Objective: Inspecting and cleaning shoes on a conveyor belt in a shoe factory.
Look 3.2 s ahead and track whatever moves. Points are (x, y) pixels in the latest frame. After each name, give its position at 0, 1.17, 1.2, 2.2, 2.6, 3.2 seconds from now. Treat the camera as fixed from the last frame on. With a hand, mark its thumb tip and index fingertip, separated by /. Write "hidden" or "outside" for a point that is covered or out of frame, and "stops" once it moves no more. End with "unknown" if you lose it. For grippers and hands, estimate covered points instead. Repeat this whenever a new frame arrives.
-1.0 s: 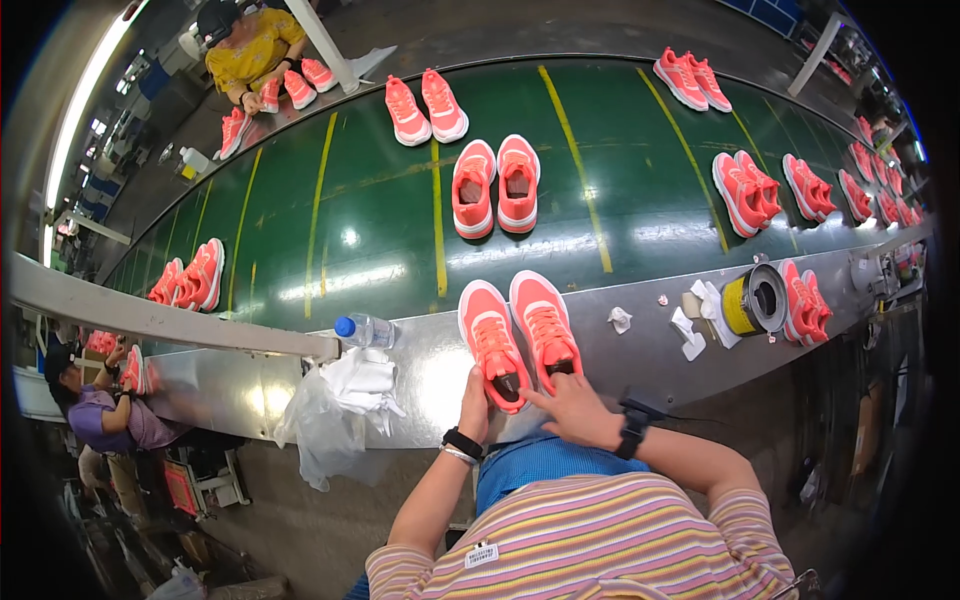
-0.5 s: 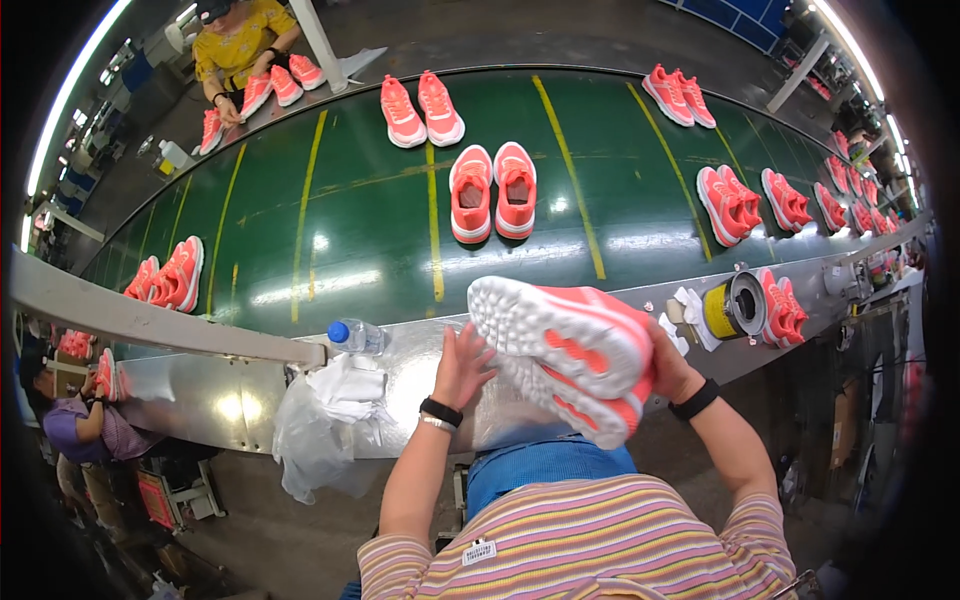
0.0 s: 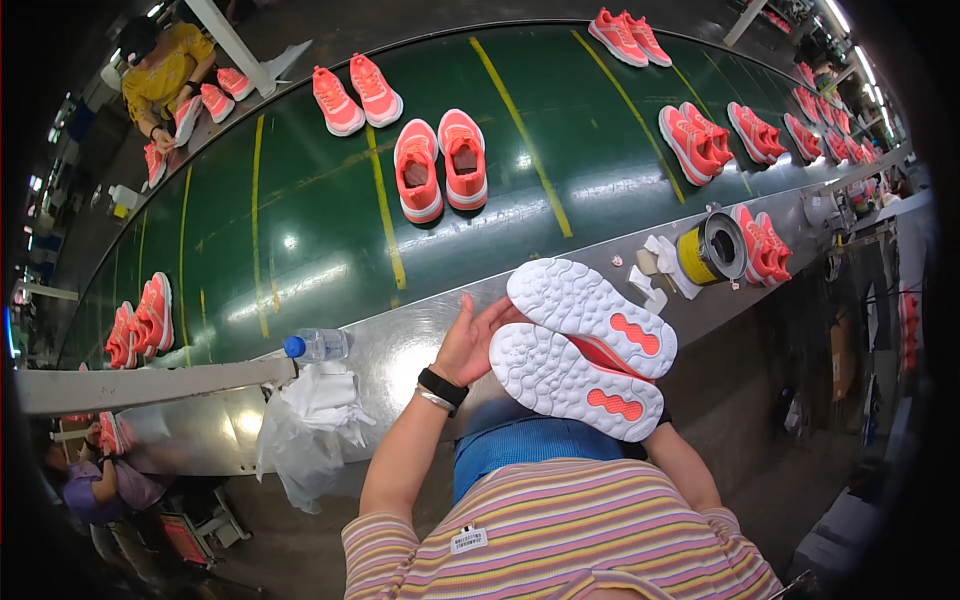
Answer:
coral pink sneaker with white sole: hidden (497, 320) (492, 322) (530, 367) (545, 368) (532, 371)
left hand: (464, 291)/(520, 297) (409, 370)/(392, 346) (422, 368)/(406, 344) (532, 350)/(510, 328) (556, 359)/(524, 331) (545, 367)/(512, 336)

